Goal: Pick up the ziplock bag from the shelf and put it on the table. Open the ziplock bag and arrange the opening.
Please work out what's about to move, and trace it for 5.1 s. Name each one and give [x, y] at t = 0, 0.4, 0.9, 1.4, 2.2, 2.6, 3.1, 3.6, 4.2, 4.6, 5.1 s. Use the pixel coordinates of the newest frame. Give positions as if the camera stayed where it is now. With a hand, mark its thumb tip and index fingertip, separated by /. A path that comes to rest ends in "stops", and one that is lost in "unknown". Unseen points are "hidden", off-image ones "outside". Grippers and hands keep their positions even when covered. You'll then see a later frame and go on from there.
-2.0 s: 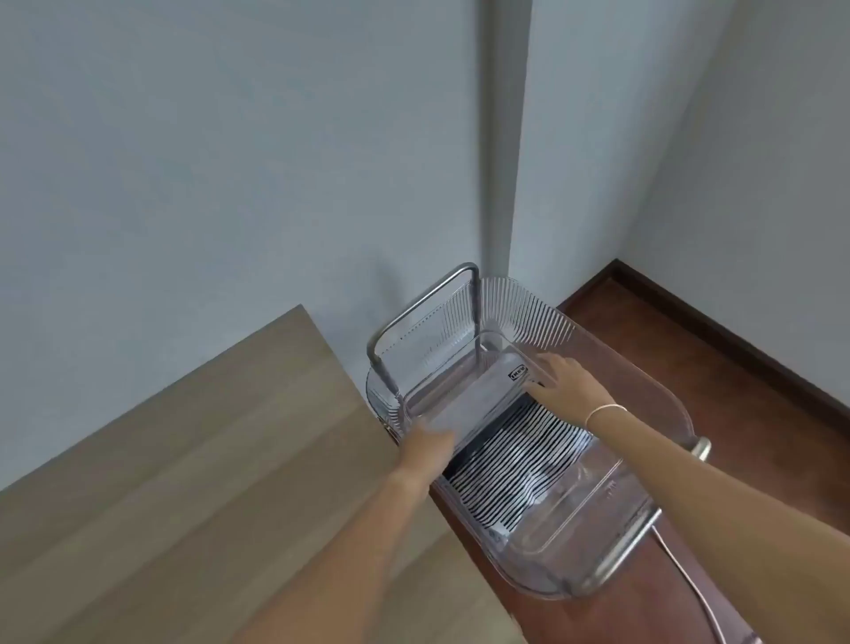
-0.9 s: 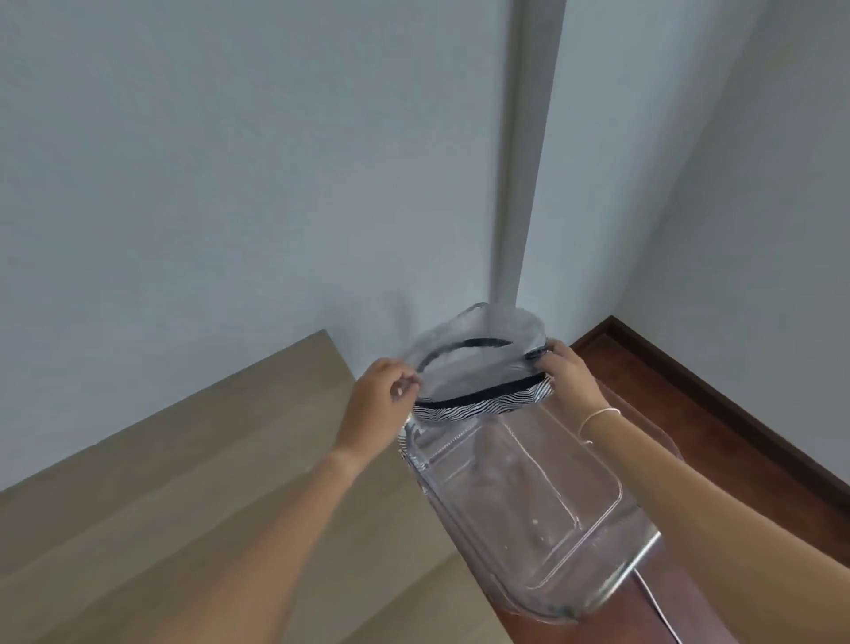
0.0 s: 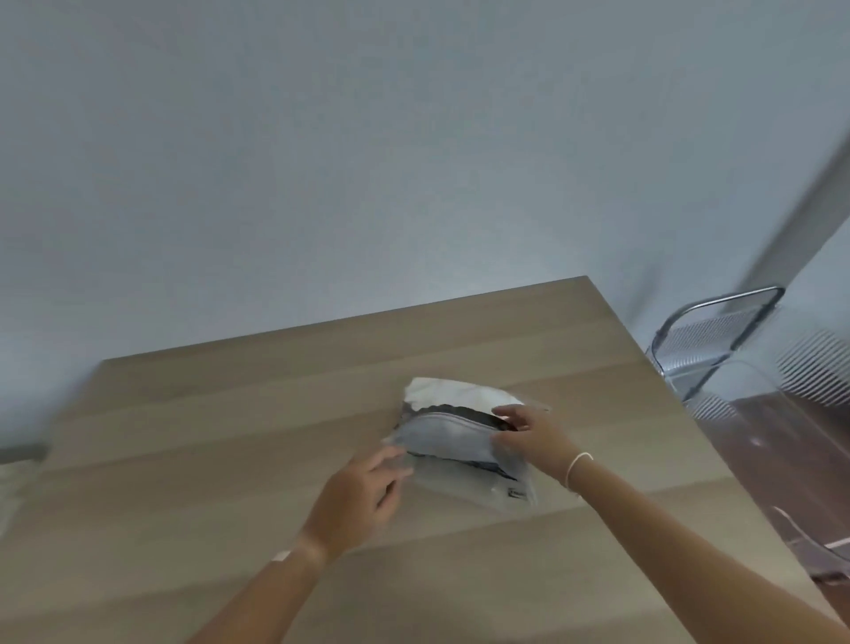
clear ziplock bag with black stripes: [462, 438] [448, 444] [426, 426] [395, 419] [421, 401] [410, 383] [399, 405] [390, 392] [363, 401] [353, 402] [360, 392]
left hand: [397, 485]/[412, 476] [390, 463]/[412, 431] [378, 391]/[350, 402] [356, 359]/[351, 375] [336, 382]/[341, 373] [352, 351]/[346, 372] [343, 387]/[347, 360] [291, 360]/[309, 360] [283, 369]/[293, 358] [264, 376]/[272, 365] [350, 338]/[345, 328]
right hand: [495, 438]/[490, 414] [478, 461]/[463, 447] [457, 400]/[488, 408] [462, 451]/[467, 438] [498, 370]/[503, 372] [479, 358]/[478, 349] [460, 385]/[468, 373] [476, 361]/[468, 355] [428, 427]/[422, 385] [415, 430]/[401, 409] [425, 376]/[422, 382]

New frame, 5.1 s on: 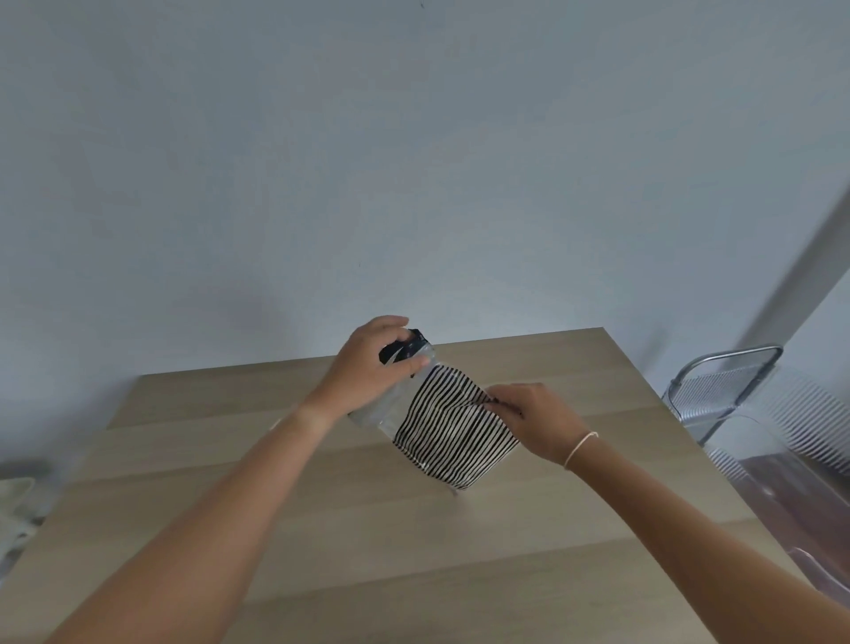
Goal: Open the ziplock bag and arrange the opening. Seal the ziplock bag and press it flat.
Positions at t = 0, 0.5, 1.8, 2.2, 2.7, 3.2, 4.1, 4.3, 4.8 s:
clear ziplock bag with black stripes: [428, 409] [438, 397] [470, 381] [456, 389] [458, 399] [438, 379] [445, 394] [446, 399] [449, 391]
left hand: [426, 358]/[419, 350] [387, 307]/[387, 324] [405, 393]/[405, 389] [409, 395]/[409, 384] [397, 412]/[393, 401] [378, 363]/[397, 366] [359, 335]/[377, 338] [360, 345]/[366, 346] [355, 344]/[368, 349]
right hand: [487, 398]/[480, 405] [522, 390]/[518, 396] [544, 351]/[539, 340] [453, 366]/[468, 360] [466, 324]/[472, 340] [514, 363]/[541, 295] [535, 335]/[521, 338] [540, 335]/[545, 344] [547, 333]/[553, 340]

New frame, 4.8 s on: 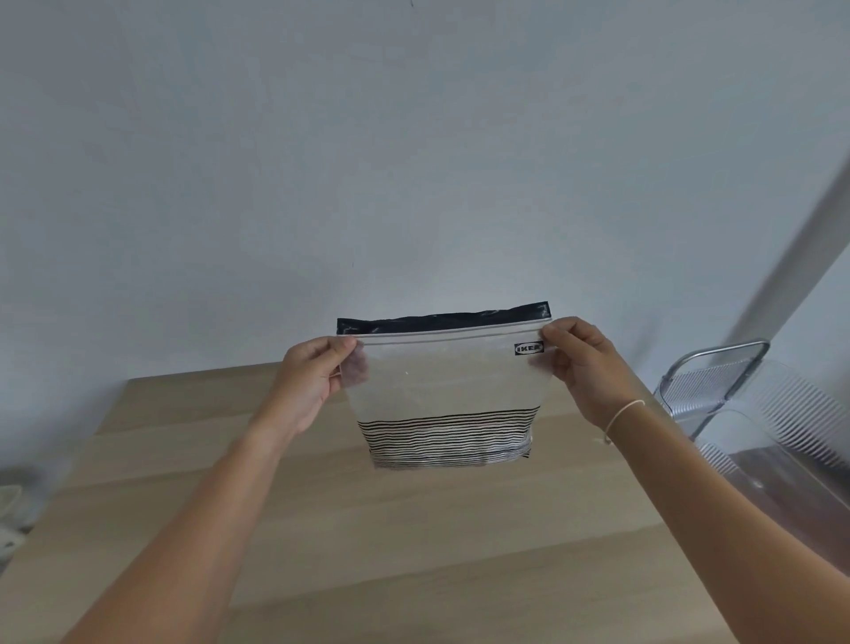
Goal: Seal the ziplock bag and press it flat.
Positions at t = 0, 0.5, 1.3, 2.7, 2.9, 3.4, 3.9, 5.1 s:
clear ziplock bag with black stripes: [445, 389] [452, 404] [453, 411] [458, 415] [459, 413] [458, 411] [456, 411] [440, 428]
left hand: [350, 344]/[363, 349] [374, 367]/[384, 367] [373, 375]/[382, 375] [377, 381]/[385, 383] [379, 377]/[388, 377] [375, 365]/[383, 369] [395, 377]/[392, 379] [441, 392]/[430, 394]
right hand: [541, 330]/[547, 337] [524, 342]/[523, 343] [529, 358]/[523, 356] [530, 371]/[523, 364] [531, 364]/[524, 362] [539, 362]/[532, 352] [535, 363]/[527, 354] [492, 353]/[492, 353]

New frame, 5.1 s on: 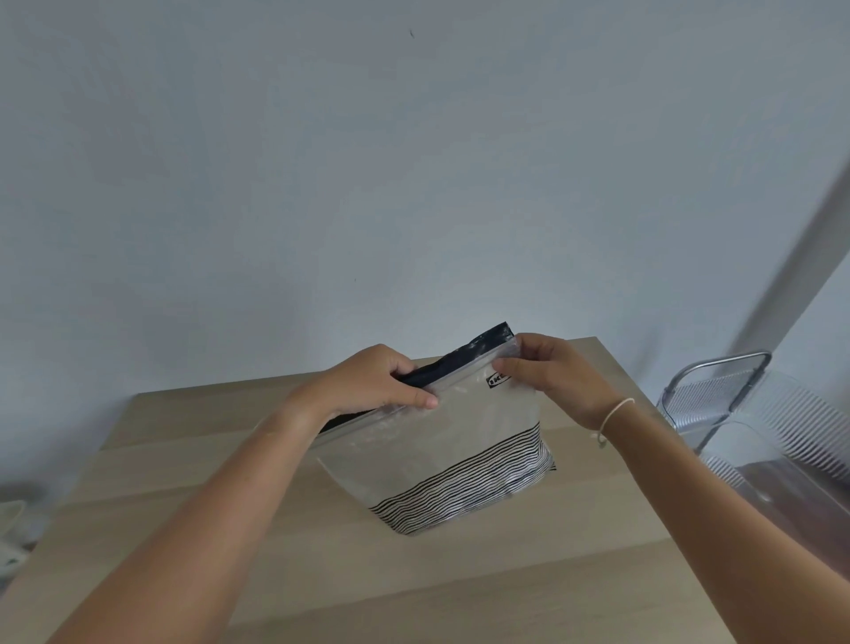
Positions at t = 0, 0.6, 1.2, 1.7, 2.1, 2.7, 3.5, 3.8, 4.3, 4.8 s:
clear ziplock bag with black stripes: [441, 441] [444, 444] [451, 438] [442, 444] [451, 440] [459, 417] [465, 425] [473, 412] [481, 428] [482, 523]
left hand: [441, 405]/[431, 407] [445, 400]/[428, 410] [449, 403]/[429, 409] [449, 410]/[433, 413] [432, 409]/[417, 415] [418, 410]/[407, 412] [403, 399]/[391, 403] [385, 389]/[379, 396] [400, 410]/[407, 414] [396, 448]/[404, 455]
right hand: [492, 366]/[491, 366] [495, 368]/[501, 369] [487, 374]/[490, 375] [486, 378]/[485, 377] [499, 370]/[497, 369] [519, 362]/[515, 363] [536, 346]/[545, 377] [552, 345]/[547, 362] [549, 410]/[537, 396] [533, 495]/[533, 498]

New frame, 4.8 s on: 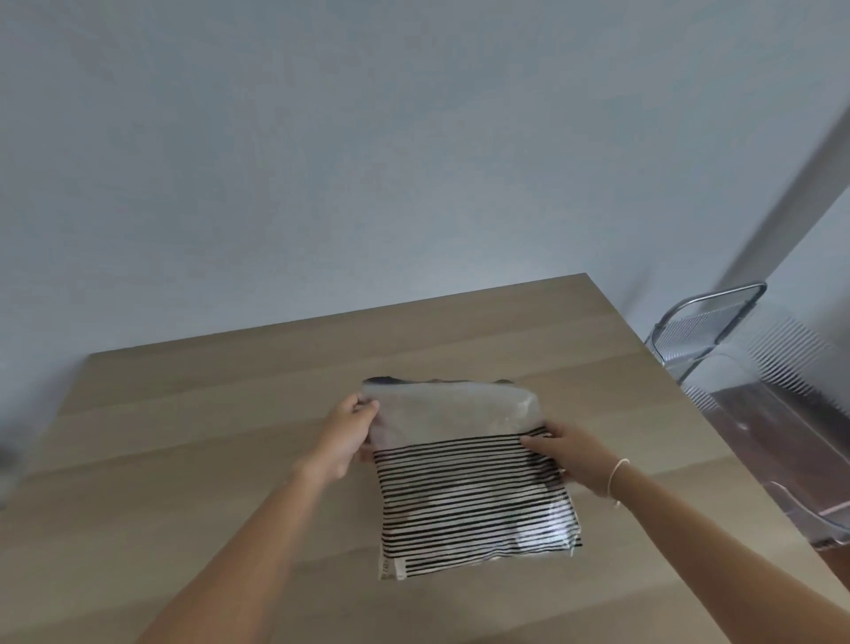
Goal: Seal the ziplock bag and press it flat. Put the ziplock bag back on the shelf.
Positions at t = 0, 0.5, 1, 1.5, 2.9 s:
clear ziplock bag with black stripes: [467, 471] [466, 485] [462, 476] [461, 478] [683, 364]
left hand: [375, 401]/[384, 408] [441, 439]/[429, 402] [444, 452]/[429, 419] [445, 453]/[430, 420] [626, 357]/[613, 330]
right hand: [519, 442]/[519, 444] [467, 450]/[477, 402] [465, 449]/[472, 408] [464, 450]/[471, 409] [765, 354]/[744, 340]

